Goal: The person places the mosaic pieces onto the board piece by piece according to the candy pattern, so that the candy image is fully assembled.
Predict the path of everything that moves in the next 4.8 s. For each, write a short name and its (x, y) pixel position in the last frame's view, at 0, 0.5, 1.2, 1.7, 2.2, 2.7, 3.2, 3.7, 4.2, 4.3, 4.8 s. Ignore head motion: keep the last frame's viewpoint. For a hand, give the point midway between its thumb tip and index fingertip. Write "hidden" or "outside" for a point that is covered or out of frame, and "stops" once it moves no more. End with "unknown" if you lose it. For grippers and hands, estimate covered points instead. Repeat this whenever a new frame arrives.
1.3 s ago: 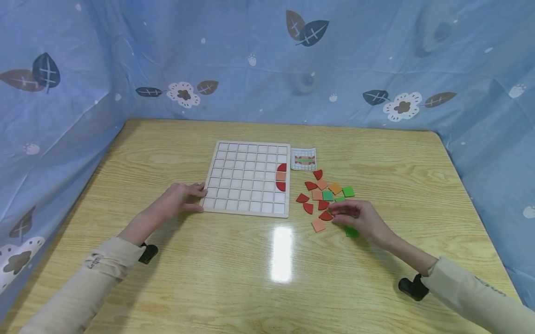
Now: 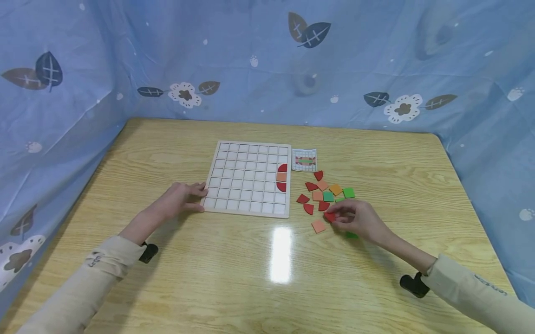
red quarter-circle tile: (329, 217) (331, 221) (331, 217) (331, 216) (331, 215) (331, 204) (322, 198) (301, 192) (286, 186) (284, 186) (276, 183)
right hand: (334, 221) (335, 221) (329, 219) (330, 219) (332, 219) (330, 208) (319, 201) (298, 194) (285, 189) (283, 188) (273, 186)

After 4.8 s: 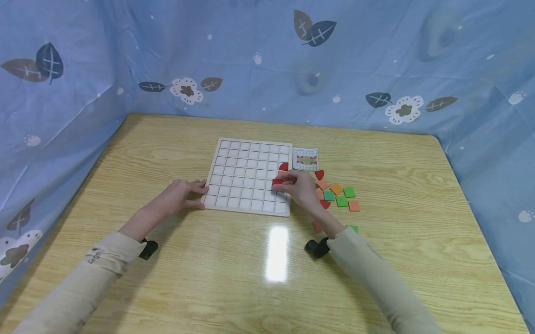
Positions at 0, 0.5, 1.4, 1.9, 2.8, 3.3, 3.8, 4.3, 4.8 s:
right hand: (275, 184) (271, 185) (270, 183) (271, 184) (296, 171) (328, 179) (348, 180) (329, 174) (329, 171)

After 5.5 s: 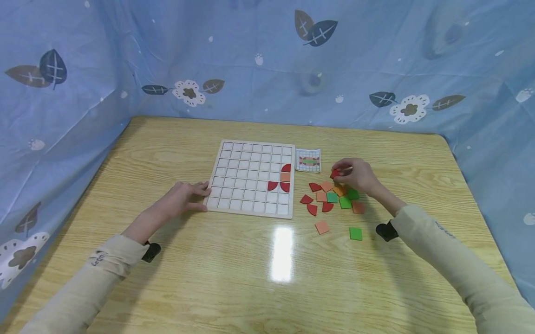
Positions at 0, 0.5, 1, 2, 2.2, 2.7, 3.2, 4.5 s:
red quarter-circle tile: (334, 174) (338, 172) (329, 170) (296, 166) (292, 166) (281, 163) (277, 163) (275, 166)
right hand: (337, 175) (340, 172) (332, 170) (297, 166) (293, 166) (282, 165) (277, 164) (275, 165)

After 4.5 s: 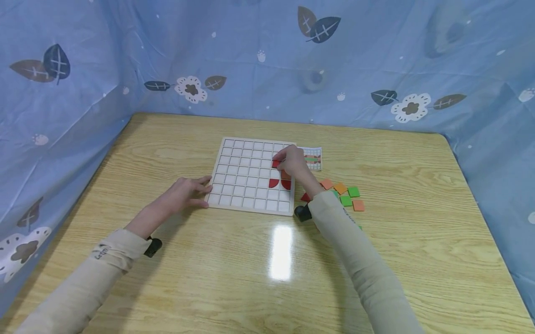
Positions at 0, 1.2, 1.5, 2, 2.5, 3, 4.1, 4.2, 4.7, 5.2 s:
right hand: (276, 163) (279, 158) (279, 161) (286, 155) (318, 155) (341, 166) (368, 205) (367, 206) (367, 206) (363, 200)

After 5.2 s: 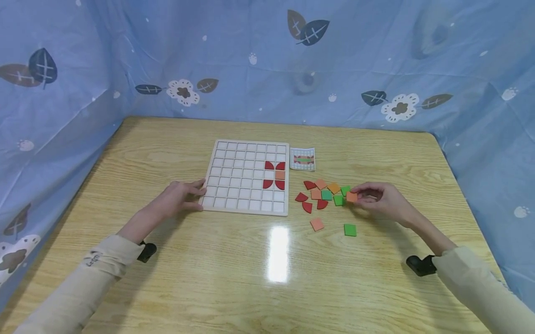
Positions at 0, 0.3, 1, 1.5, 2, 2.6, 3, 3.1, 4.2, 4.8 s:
salmon-orange square tile: (352, 198) (340, 193) (318, 184) (306, 181) (331, 177) (338, 176) stops
green square tile: (345, 189) (345, 189) (345, 189) (345, 189) (345, 189) (345, 189) (345, 189) (345, 189) (347, 185) (330, 186)
right hand: (356, 199) (344, 194) (323, 186) (311, 182) (336, 178) (342, 176) (343, 176) (346, 178) (351, 185) (334, 187)

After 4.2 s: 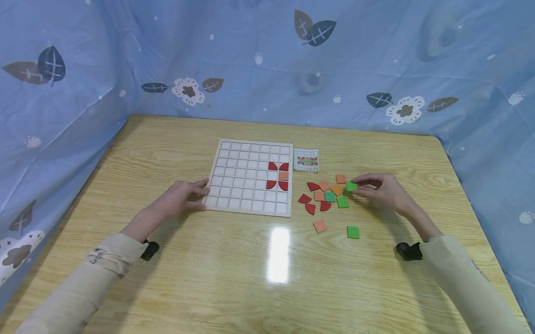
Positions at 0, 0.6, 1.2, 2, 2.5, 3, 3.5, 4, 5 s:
green square tile: (351, 186) (334, 188) (315, 186) (287, 176) (279, 172) (275, 172) stops
right hand: (355, 187) (338, 189) (319, 187) (290, 177) (281, 173) (278, 172) (276, 173) (276, 174) (283, 171)

